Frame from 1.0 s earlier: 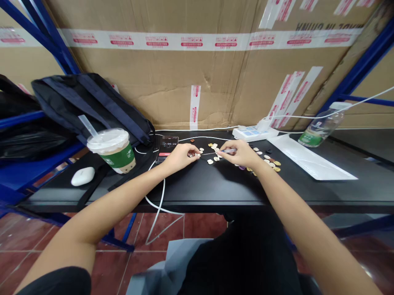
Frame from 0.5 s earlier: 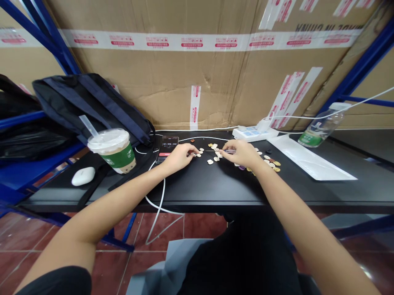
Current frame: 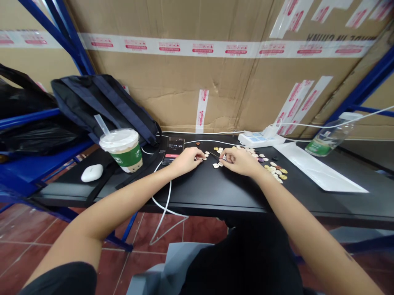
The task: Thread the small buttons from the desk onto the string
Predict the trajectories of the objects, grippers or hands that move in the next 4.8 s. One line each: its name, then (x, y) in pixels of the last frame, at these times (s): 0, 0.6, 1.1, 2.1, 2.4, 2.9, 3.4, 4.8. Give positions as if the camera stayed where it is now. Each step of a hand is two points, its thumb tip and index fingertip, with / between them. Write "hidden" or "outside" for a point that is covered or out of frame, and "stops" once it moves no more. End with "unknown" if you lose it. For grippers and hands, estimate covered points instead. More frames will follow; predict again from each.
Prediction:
left hand: (201, 159)/(207, 160) (205, 163)/(209, 164) (212, 172)/(216, 175) (212, 172)/(217, 177) (212, 171)/(217, 176) (211, 167)/(216, 169) (204, 154)/(206, 152) (206, 153)/(206, 151)
right hand: (223, 162)/(222, 161) (216, 149)/(214, 151) (195, 144)/(195, 144) (194, 141)/(193, 142) (194, 141)/(193, 143) (200, 141)/(199, 141) (214, 152)/(211, 153) (207, 154)/(205, 156)

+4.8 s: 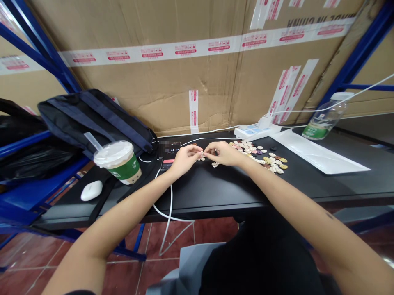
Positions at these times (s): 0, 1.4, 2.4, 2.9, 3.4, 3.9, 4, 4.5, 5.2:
thin metal tool with blue handle: (223, 161) (223, 161) (223, 161) (223, 161) (221, 159) (216, 146) (217, 142) (219, 147) (218, 145)
small white button: (219, 162) (219, 162) (219, 162) (219, 162) (213, 163) (204, 160) (204, 160) (198, 153) (197, 153)
left hand: (203, 154)/(203, 152) (206, 153)/(204, 151) (196, 157)/(199, 156) (212, 169)/(219, 167) (212, 169)/(216, 168) (206, 165)/(208, 162) (205, 163)/(207, 160) (200, 156)/(199, 154) (201, 156)/(199, 154)
right hand: (205, 155)/(203, 157) (204, 154)/(203, 155) (209, 150)/(208, 151) (218, 155)/(223, 155) (218, 159)/(223, 158) (216, 148)/(219, 148) (217, 144)/(218, 143) (220, 147)/(221, 149) (216, 147)/(216, 148)

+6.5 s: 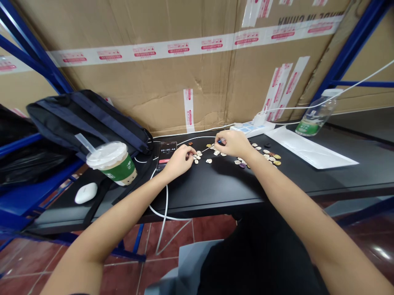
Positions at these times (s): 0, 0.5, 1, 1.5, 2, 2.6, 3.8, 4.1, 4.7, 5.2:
small white button: (209, 161) (209, 161) (204, 165) (199, 159) (194, 155) (193, 154) (199, 160) stops
left hand: (191, 156)/(197, 156) (194, 158)/(203, 159) (206, 167)/(208, 167) (200, 161)/(203, 158) (198, 158)/(199, 156) (198, 157)/(200, 154) (201, 162)/(204, 159) (193, 161)/(199, 159) stops

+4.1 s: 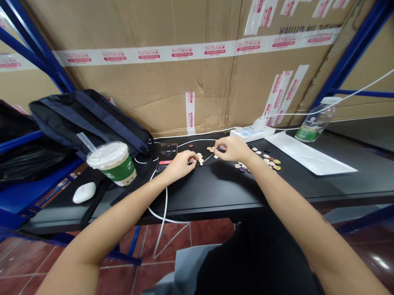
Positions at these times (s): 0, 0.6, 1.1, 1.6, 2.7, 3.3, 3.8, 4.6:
thin metal tool with blue handle: (216, 152) (217, 151) (219, 147) (213, 150) (214, 154) (211, 156) stops
left hand: (193, 163)/(199, 161) (193, 164)/(200, 165) (193, 164)/(198, 164) (189, 164)/(193, 164) (194, 168)/(199, 169) (197, 166)/(198, 171) (193, 168)/(194, 170) (195, 168)/(197, 169)
right hand: (215, 149)/(217, 152) (217, 148)/(219, 150) (215, 146)/(215, 147) (212, 152)/(208, 150) (211, 156)/(208, 156) (205, 161)/(208, 159) (204, 164)/(205, 162) (205, 160)/(202, 160)

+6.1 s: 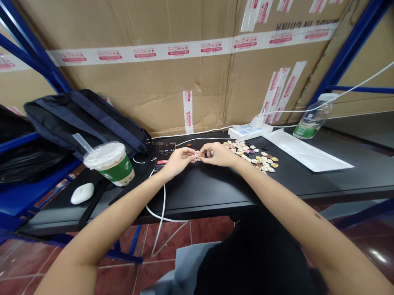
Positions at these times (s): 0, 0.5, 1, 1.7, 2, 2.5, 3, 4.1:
right hand: (201, 159)/(199, 158) (200, 159)/(198, 159) (201, 158)/(199, 159) (198, 157)/(198, 158) (199, 152)/(198, 154) (199, 156)/(199, 156) (199, 154)/(198, 155) (204, 149)/(204, 151)

